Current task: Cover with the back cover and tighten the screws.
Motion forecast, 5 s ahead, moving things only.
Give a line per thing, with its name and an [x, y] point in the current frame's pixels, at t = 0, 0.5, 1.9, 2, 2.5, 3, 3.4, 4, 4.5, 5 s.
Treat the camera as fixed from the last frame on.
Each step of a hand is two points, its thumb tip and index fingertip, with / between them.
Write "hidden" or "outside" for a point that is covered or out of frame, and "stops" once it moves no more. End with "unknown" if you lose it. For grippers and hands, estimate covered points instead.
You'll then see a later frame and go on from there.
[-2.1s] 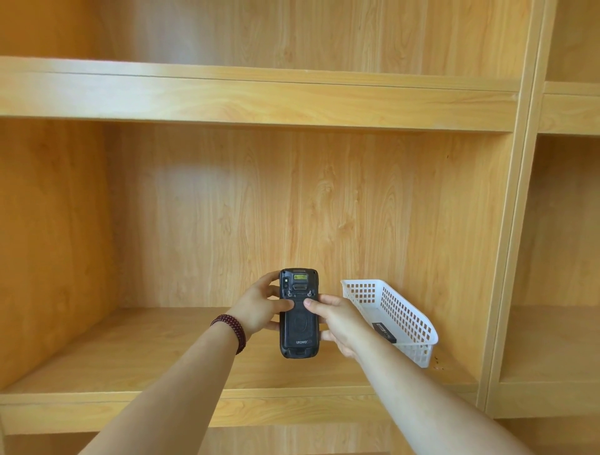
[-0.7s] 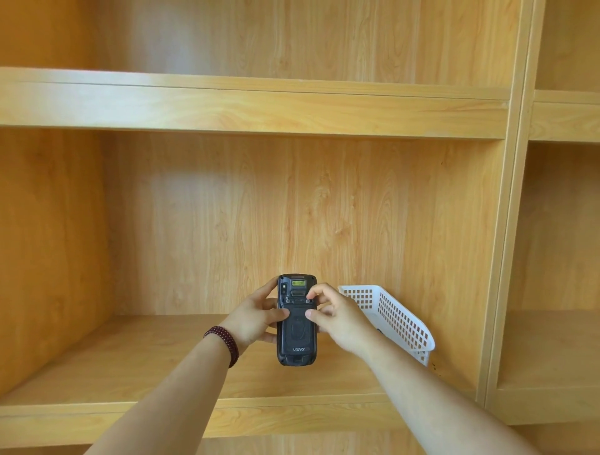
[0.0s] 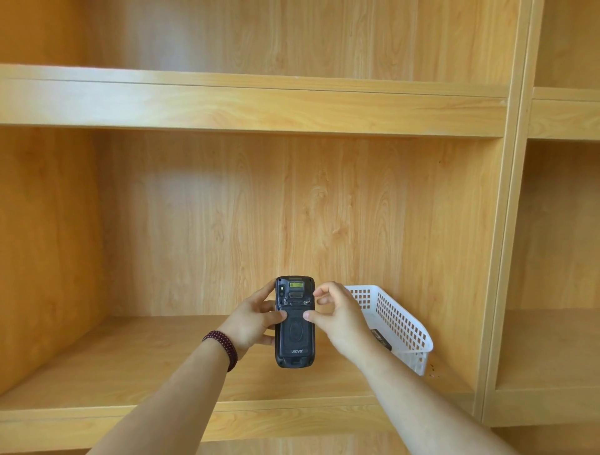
black handheld scanner: [295, 322] [296, 319] [292, 318] [294, 317] [294, 320] [292, 322] [297, 316] [296, 313] [295, 319] [293, 309]
left hand: [288, 314]/[282, 280] [287, 311]/[280, 277] [282, 312]/[282, 298] [282, 312]/[282, 299] [285, 315]/[281, 300] [282, 315]/[277, 304] [285, 308]/[280, 290] [285, 306]/[286, 283] [284, 311]/[281, 288] [288, 297]/[286, 292]
right hand: [305, 311]/[312, 298] [306, 308]/[310, 297] [293, 317]/[289, 308] [294, 316]/[289, 307] [296, 319]/[290, 310] [293, 320]/[288, 311] [298, 313]/[292, 304] [298, 310]/[292, 301] [297, 317]/[291, 307] [295, 294]/[288, 294]

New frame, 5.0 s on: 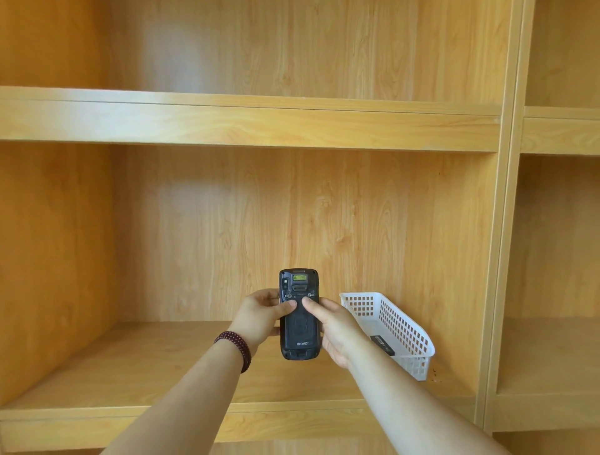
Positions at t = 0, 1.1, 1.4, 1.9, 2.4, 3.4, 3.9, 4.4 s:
black handheld scanner: [300, 314] [300, 304] [299, 304] [299, 305] [298, 308] [296, 314] [293, 338] [296, 354]
left hand: [295, 302]/[293, 298] [298, 324]/[293, 289] [295, 315]/[292, 295] [290, 288]/[287, 303] [299, 288]/[288, 302] [288, 315]/[287, 309] [287, 337]/[282, 339] [289, 349]/[285, 352]
right hand: [301, 300]/[295, 300] [299, 309]/[295, 296] [301, 324]/[296, 298] [306, 297]/[297, 296] [303, 293]/[297, 300] [301, 312]/[295, 304] [300, 331]/[300, 335] [299, 344]/[304, 347]

